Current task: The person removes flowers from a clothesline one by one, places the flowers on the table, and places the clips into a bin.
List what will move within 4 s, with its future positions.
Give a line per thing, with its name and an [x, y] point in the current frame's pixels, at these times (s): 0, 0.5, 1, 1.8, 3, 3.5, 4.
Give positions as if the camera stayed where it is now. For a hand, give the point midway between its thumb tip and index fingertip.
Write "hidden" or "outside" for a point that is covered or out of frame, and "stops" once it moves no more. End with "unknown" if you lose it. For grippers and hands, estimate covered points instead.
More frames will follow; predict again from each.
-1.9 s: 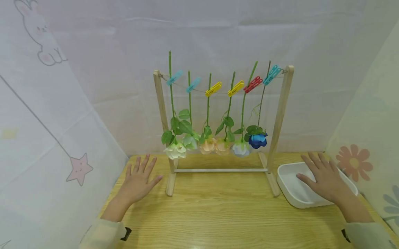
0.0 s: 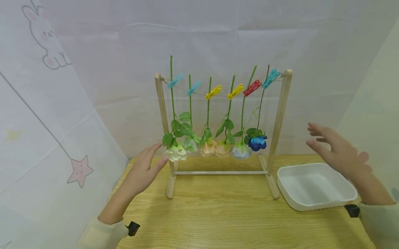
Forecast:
dark blue rose: [257, 142] [257, 142] [257, 142] [257, 142] [257, 142] [257, 142] [266, 146]
left hand: [159, 150] [173, 143] [186, 137] [214, 123] [249, 110] [256, 104] [260, 101]
right hand: [303, 133] [305, 119] [306, 104] [301, 81] [282, 70] [272, 72] [269, 75]

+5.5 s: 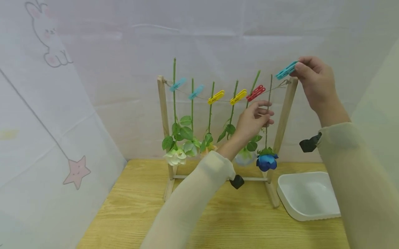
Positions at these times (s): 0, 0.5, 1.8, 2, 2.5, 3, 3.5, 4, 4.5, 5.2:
dark blue rose: [267, 162] [264, 172] [230, 190] [224, 194] [212, 197] [204, 201] [198, 205] [189, 199] [180, 193] [177, 197]
teal clothespin: [287, 71] [303, 77] [304, 130] [303, 135] [302, 146] [303, 156] [303, 166] [302, 171] [303, 175] [303, 180]
left hand: [266, 110] [263, 116] [235, 144] [232, 148] [225, 157] [220, 165] [217, 172] [216, 178] [216, 182] [217, 188]
right hand: [290, 65] [305, 74] [307, 131] [306, 137] [305, 149] [305, 159] [305, 168] [303, 173] [306, 177] [307, 184]

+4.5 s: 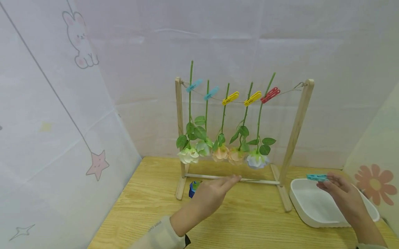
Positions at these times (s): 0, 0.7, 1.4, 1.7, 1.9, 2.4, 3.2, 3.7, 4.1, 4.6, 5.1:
dark blue rose: [194, 190] [189, 192] [187, 190] [187, 189] [187, 189] [188, 190] [190, 188] [192, 181] stops
teal clothespin: [317, 178] [317, 183] [315, 186] [313, 187] [310, 187] [304, 193] [306, 199] stops
left hand: [228, 181] [229, 187] [228, 190] [228, 191] [228, 192] [229, 194] [227, 195] [231, 194] [233, 192] [234, 183] [239, 167]
right hand: [320, 181] [321, 187] [318, 189] [315, 189] [312, 189] [306, 192] [308, 192] [306, 184] [304, 177] [306, 162] [304, 149]

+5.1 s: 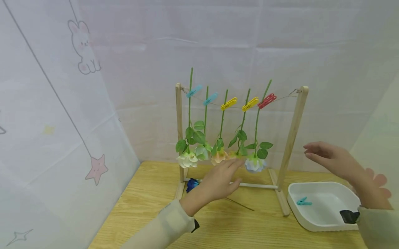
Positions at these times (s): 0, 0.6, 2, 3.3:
pale blue-white rose: [255, 164] [255, 164] [255, 164] [261, 170]
left hand: [238, 170] [244, 150] [251, 125] [257, 117]
right hand: [300, 152] [298, 136] [280, 100] [267, 95]

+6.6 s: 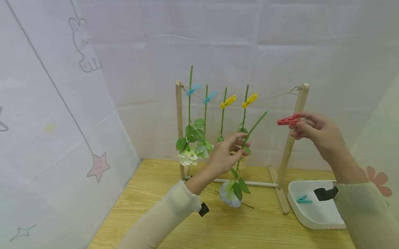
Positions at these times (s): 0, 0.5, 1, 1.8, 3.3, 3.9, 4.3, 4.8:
pale blue-white rose: [230, 194] [218, 197] [209, 199] [197, 206] [186, 198] stops
red clothespin: [288, 121] [295, 131] [303, 143] [314, 156] [319, 176] [320, 180] [321, 182] [323, 185]
left hand: [241, 143] [231, 148] [224, 153] [223, 164] [235, 193] [239, 200] [240, 203] [242, 203]
right hand: [289, 122] [296, 132] [304, 144] [315, 158] [319, 177] [321, 181] [323, 184] [324, 186]

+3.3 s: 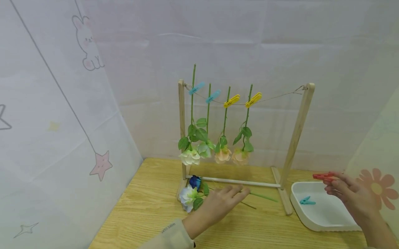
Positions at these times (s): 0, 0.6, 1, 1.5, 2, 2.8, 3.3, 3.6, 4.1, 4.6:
red clothespin: [324, 177] [325, 182] [325, 184] [327, 186] [328, 190] [324, 194] [320, 196] [319, 197] [318, 200] [319, 203]
left hand: [237, 193] [242, 200] [243, 203] [244, 204] [246, 207] [247, 208] [246, 204] [245, 201] [243, 194] [237, 181]
right hand: [324, 179] [326, 183] [327, 185] [329, 188] [327, 191] [322, 195] [319, 197] [318, 198] [321, 196] [318, 187]

